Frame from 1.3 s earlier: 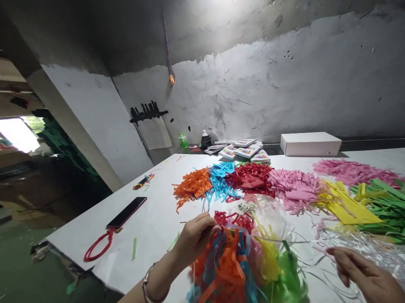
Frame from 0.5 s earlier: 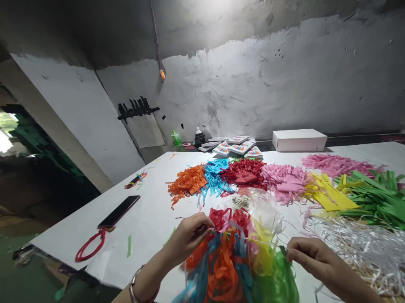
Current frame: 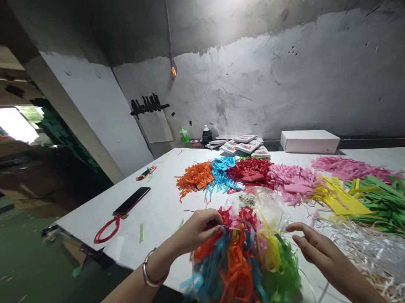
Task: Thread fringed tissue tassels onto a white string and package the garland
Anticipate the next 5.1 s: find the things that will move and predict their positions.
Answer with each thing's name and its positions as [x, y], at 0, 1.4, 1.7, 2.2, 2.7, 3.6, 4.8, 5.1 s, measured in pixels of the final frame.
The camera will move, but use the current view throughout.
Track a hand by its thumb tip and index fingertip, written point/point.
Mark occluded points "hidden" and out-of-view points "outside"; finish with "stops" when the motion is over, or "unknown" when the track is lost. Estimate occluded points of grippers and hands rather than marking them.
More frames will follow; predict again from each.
multicolored tassel garland on white string: [244, 257] [246, 257] [243, 259] [242, 261] [247, 263] [238, 267] [247, 259] [248, 253]
left hand: [223, 227]/[221, 232] [222, 227]/[218, 235] [220, 228]/[216, 234] [223, 224]/[225, 223] [245, 245]/[249, 246] [217, 232]/[214, 249] outside/[252, 301] outside/[288, 300]
right hand: [291, 235]/[287, 242] [287, 248]/[296, 255] [297, 249]/[295, 262] [293, 242]/[279, 242] [281, 238]/[269, 240] [283, 221]/[272, 221] [245, 268]/[252, 289] outside

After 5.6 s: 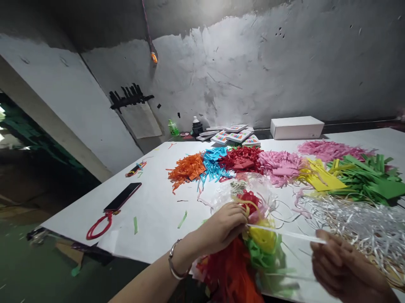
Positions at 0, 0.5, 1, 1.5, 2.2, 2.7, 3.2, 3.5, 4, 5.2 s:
multicolored tassel garland on white string: [239, 254] [209, 234] [225, 242] [240, 231] [248, 233] [247, 227] [232, 216] [209, 205] [216, 219] [238, 246]
left hand: [245, 224]/[248, 232] [218, 194]/[220, 201] [233, 214]/[232, 216] [244, 248]/[237, 194] [260, 254]/[243, 197] [253, 239]/[254, 215] [230, 220]/[232, 215] [216, 208]/[221, 201] [223, 231]/[223, 223] [228, 245]/[230, 237]

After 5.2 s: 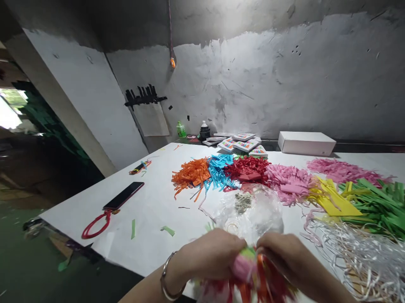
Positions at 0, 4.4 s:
left hand: [235, 271]/[237, 261] outside
right hand: [259, 252]/[258, 262] outside

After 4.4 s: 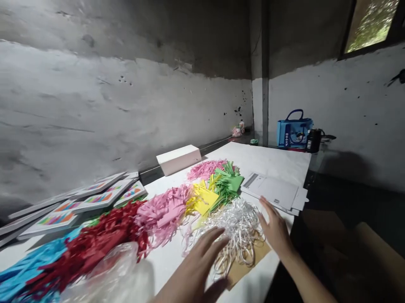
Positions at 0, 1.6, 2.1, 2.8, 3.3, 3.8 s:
right hand: [258, 213]/[256, 202] outside outside outside outside unknown

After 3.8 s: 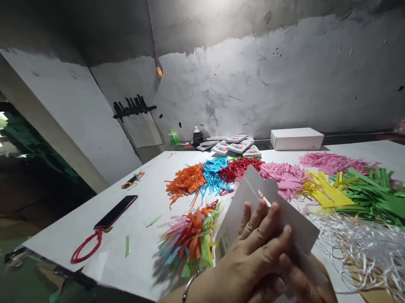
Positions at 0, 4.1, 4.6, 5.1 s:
white tassel bunting packaging box: [266, 231] [273, 250] [280, 269] [279, 267]
left hand: [284, 281]/[272, 225] [241, 270]/[247, 257] [241, 252]/[244, 238] [250, 265]/[249, 242]
right hand: [274, 255]/[264, 221] [291, 268]/[286, 258] unknown

